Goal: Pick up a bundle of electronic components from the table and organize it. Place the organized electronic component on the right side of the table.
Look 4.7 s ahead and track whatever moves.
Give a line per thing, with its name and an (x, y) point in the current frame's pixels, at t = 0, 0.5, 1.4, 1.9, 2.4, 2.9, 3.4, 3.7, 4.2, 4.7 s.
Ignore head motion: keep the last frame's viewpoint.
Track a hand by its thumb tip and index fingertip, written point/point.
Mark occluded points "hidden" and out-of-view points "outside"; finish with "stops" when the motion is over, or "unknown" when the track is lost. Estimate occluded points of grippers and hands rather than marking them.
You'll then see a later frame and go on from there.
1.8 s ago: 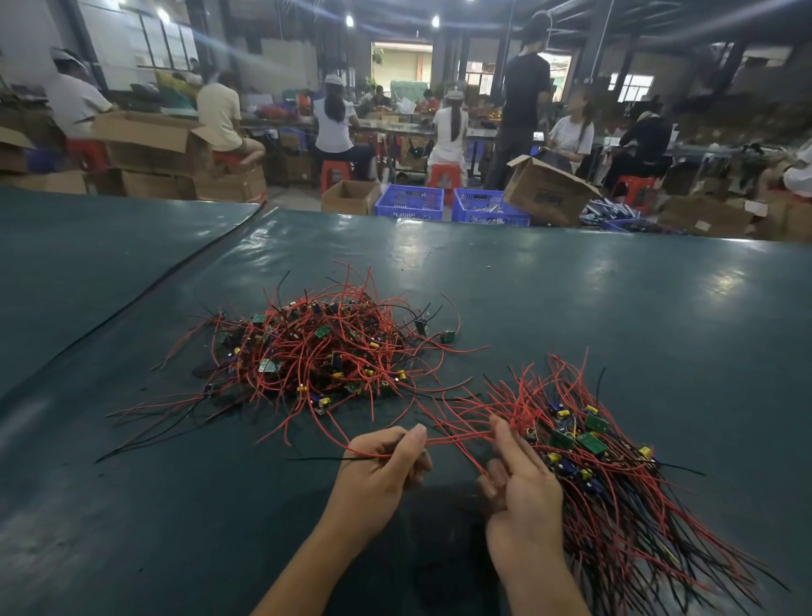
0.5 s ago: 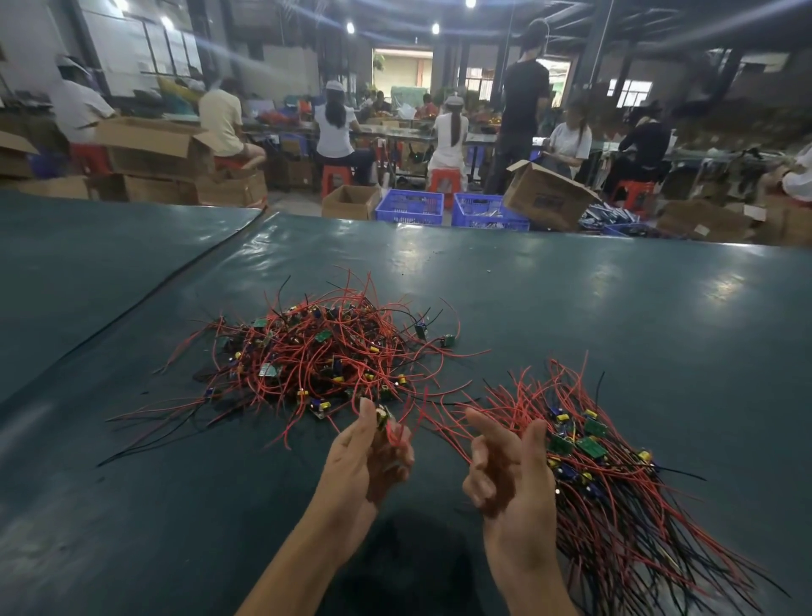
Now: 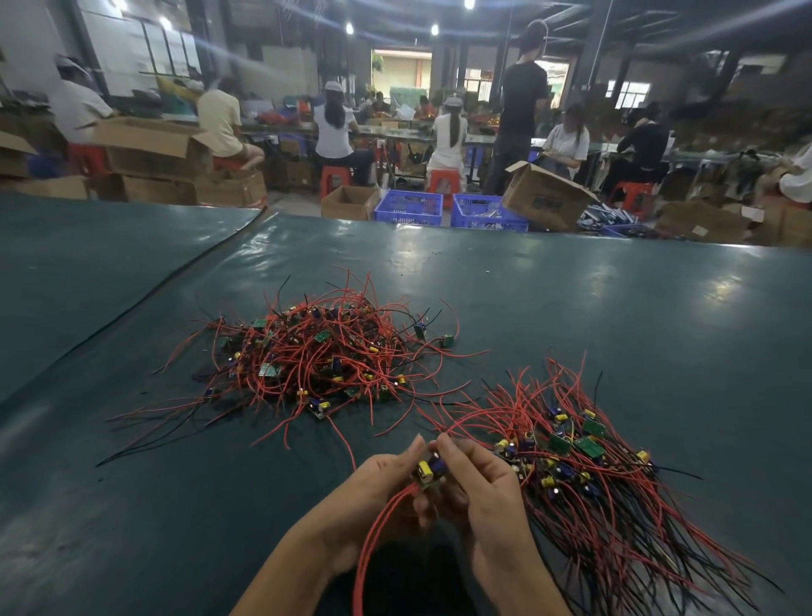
small circuit board with red and black wires: (430, 470) (446, 455) (435, 460) (495, 440) (517, 443) hidden hidden hidden hidden hidden
small circuit board with red and black wires: (318, 408) (318, 408) (318, 408) (318, 408) (318, 408) (318, 408) (384, 419) (434, 451) (435, 438) (422, 448)
left hand: (435, 430)/(444, 486) (451, 438)/(452, 474) (435, 431)/(458, 468) (400, 422)/(387, 472) (393, 416)/(406, 439) (372, 443)/(363, 414) (383, 444)/(395, 435) (428, 482)/(441, 483) (423, 432)/(443, 469) (408, 427)/(423, 428)
right hand: (430, 449)/(421, 462) (453, 430)/(446, 439) (440, 429)/(416, 441) (541, 420)/(517, 421) (494, 420)/(466, 467) (543, 427)/(490, 434) (475, 429)/(452, 438) (438, 445)/(432, 443) (440, 440)/(433, 429) (435, 444)/(435, 449)

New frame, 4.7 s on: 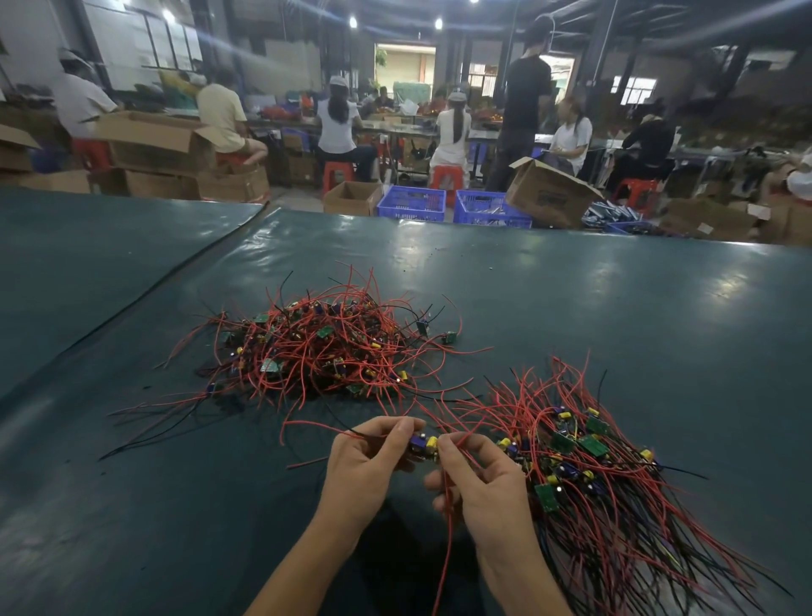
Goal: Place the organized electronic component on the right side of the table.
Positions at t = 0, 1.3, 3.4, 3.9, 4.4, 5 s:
small circuit board with red and black wires: (424, 445) (428, 443) (430, 506) (459, 469) (444, 444) (428, 433)
left hand: (410, 423)/(425, 425) (439, 445)/(444, 438) (422, 468)/(469, 501) (431, 450)/(460, 460) (460, 437)/(464, 473) (438, 431)/(441, 456)
right hand: (437, 440)/(436, 445) (445, 437)/(434, 435) (425, 447)/(400, 478) (476, 424)/(462, 441) (478, 424)/(465, 444) (446, 433)/(431, 435)

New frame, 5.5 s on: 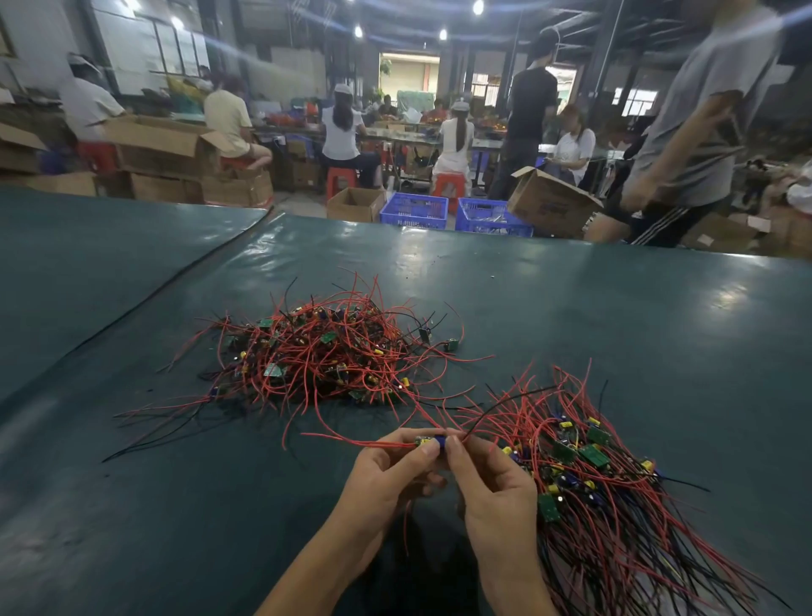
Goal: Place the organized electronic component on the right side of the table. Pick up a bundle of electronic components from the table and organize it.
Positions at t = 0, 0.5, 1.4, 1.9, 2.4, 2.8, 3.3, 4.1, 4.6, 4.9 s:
small circuit board with red and black wires: (433, 442) (425, 441) (428, 445) (417, 437) (428, 459) hidden hidden hidden hidden hidden
small circuit board with red and black wires: (459, 456) (459, 456) (459, 456) (459, 456) (459, 456) (459, 456) (459, 456) (411, 450) (397, 442) (401, 453)
left hand: (448, 442)/(453, 452) (436, 444)/(438, 439) (444, 449)/(439, 438) (423, 443)/(429, 430) (431, 441)/(444, 452) (341, 419)/(332, 394) (322, 422)/(327, 428) (398, 438)/(408, 452) (400, 432)/(403, 448) (405, 436)/(407, 449)
right hand: (447, 446)/(441, 431) (495, 431)/(491, 449) (443, 439)/(427, 448) (528, 424)/(504, 431) (438, 443)/(413, 477) (554, 429)/(530, 416) (493, 433)/(482, 431) (424, 472)/(412, 448) (418, 467)/(406, 457) (438, 457)/(435, 449)

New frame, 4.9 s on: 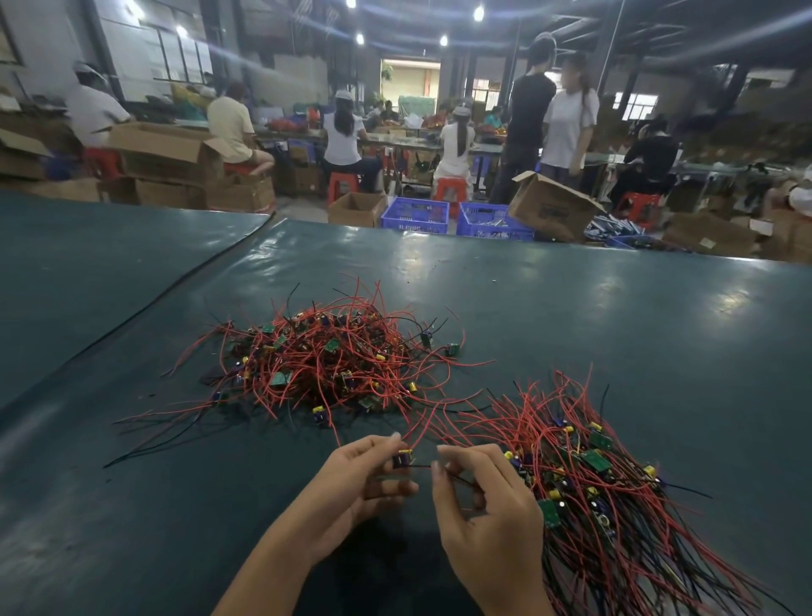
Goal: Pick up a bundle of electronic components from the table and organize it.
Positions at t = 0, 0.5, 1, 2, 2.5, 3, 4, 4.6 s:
small circuit board with red and black wires: (402, 457) (410, 447) (436, 466) (410, 441) (409, 443) (407, 445) (409, 470) (416, 470)
left hand: (406, 440)/(408, 453) (410, 448)/(413, 434) (446, 461)/(437, 469) (404, 425)/(405, 432) (407, 425)/(409, 429) (401, 418)/(429, 436) (425, 437)/(439, 443) (430, 440)/(437, 439)
right hand: (439, 461)/(436, 453) (428, 453)/(416, 462) (451, 443)/(426, 452) (474, 432)/(462, 473) (526, 434)/(506, 433) (540, 431)/(494, 433) (414, 479)/(408, 452) (416, 481)/(413, 467)

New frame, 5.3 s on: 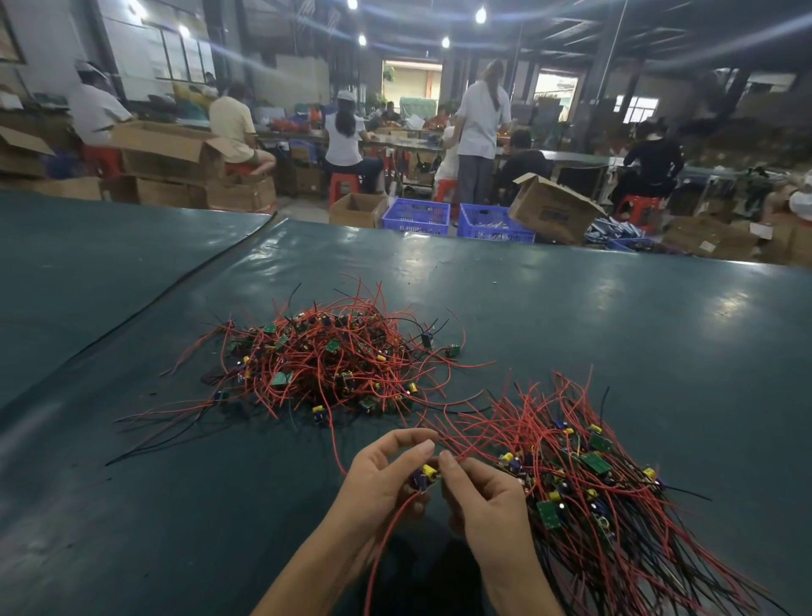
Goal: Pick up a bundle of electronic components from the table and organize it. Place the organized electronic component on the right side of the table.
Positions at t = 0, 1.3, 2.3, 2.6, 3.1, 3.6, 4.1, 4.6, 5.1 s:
small circuit board with red and black wires: (424, 476) (429, 457) hidden hidden hidden hidden hidden hidden hidden
small circuit board with red and black wires: (320, 414) (320, 414) (320, 414) (320, 414) (320, 414) (323, 427) (325, 441) (339, 441) (364, 440)
left hand: (437, 452)/(439, 443) (426, 448)/(433, 443) (447, 497)/(470, 486) (425, 471)/(433, 454) (367, 445)/(351, 403) (342, 434)/(340, 411) (338, 436)/(333, 428) (360, 433)/(358, 427) (380, 433)/(381, 428)
right hand: (439, 459)/(433, 497) (470, 439)/(456, 439) (433, 460)/(429, 457) (431, 463)/(426, 464) (423, 471)/(420, 470) (421, 475)/(419, 476) (419, 478)/(417, 477) stops

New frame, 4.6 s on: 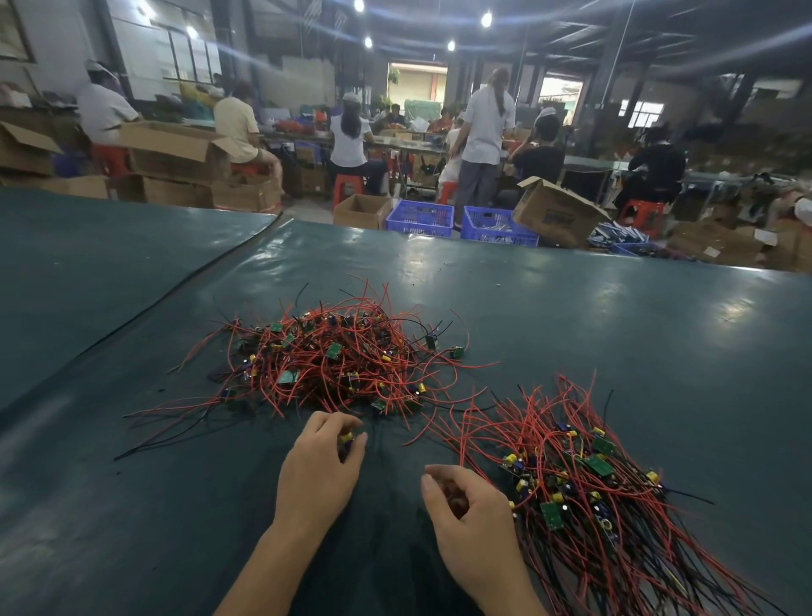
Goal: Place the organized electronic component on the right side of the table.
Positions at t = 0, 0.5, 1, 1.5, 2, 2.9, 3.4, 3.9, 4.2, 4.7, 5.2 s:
small circuit board with red and black wires: (345, 439) (371, 438) (425, 460) (436, 456) (441, 466) (445, 466) (439, 438) (430, 428) (421, 435) (402, 439) (400, 447)
left hand: (364, 433)/(363, 426) (385, 432)/(386, 427) (437, 458)/(436, 448) (437, 455)/(443, 436) (439, 467)/(433, 444) (453, 472)/(445, 501) (441, 456)/(447, 457) (434, 448)/(441, 445) (438, 454)/(436, 448) (425, 442)/(426, 431) (430, 448)/(416, 449)
right hand: (421, 478)/(419, 479) (418, 477)/(418, 473) (441, 460)/(425, 467) (446, 457)/(432, 454) (442, 462)/(428, 459) (467, 450)/(460, 454) (449, 462)/(448, 458) (446, 462)/(425, 456) (453, 466)/(448, 464) (451, 462)/(448, 461) (478, 449)/(458, 442)

